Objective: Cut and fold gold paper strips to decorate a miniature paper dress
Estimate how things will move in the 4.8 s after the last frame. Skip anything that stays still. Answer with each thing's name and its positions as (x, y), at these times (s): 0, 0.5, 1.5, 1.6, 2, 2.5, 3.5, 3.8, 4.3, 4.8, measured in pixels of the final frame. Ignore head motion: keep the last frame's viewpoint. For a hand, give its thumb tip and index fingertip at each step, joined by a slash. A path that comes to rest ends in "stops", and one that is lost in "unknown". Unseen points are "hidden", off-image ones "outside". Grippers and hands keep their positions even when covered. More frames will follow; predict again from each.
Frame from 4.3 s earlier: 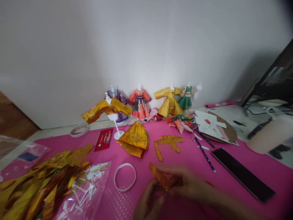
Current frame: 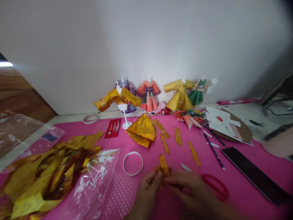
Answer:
pair of gold paper strips: (163, 166) (161, 174) (163, 184) (162, 191) (165, 187) (166, 187) (170, 177) (171, 174) (169, 182) (169, 177)
left hand: (165, 172)/(170, 176) (163, 167)/(165, 169) (166, 169)/(170, 174) (168, 170)/(173, 177) (169, 172)/(175, 177) (170, 176)/(176, 176) (171, 181)/(179, 178) (168, 175)/(174, 173) (162, 169)/(178, 177) (177, 191)/(180, 183)
right hand: (167, 187)/(162, 193) (171, 198)/(159, 201) (174, 195)/(165, 202) (173, 180)/(164, 183) (172, 170)/(167, 170) (165, 167)/(166, 169) (166, 162)/(167, 163) (172, 157)/(170, 156) (168, 174)/(167, 173) (164, 165)/(165, 163)

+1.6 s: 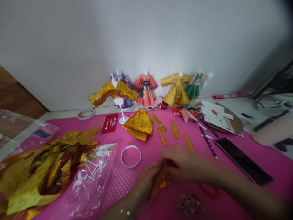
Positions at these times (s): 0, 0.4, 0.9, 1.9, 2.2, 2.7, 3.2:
pair of gold paper strips: (160, 180) (162, 177) (163, 177) (167, 168) (168, 165) (166, 172) (166, 167)
left hand: (165, 161)/(170, 167) (166, 163)/(172, 167) (167, 166)/(173, 167) (168, 171)/(175, 168) (165, 165)/(171, 164) (160, 160)/(175, 167) (173, 179)/(176, 172)
right hand: (169, 170)/(161, 173) (169, 161)/(164, 161) (162, 159)/(163, 161) (163, 154)/(164, 155) (168, 149)/(167, 148) (165, 164)/(164, 163) (161, 156)/(162, 155)

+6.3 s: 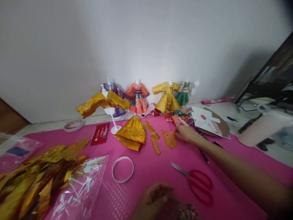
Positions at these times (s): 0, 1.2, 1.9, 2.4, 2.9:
long straight gold paper strip: (174, 138) (161, 174) (155, 164) (158, 168) (163, 174)
left hand: (169, 197)/(172, 192) (176, 217)/(180, 211) outside/(185, 219) outside (160, 193)/(160, 204)

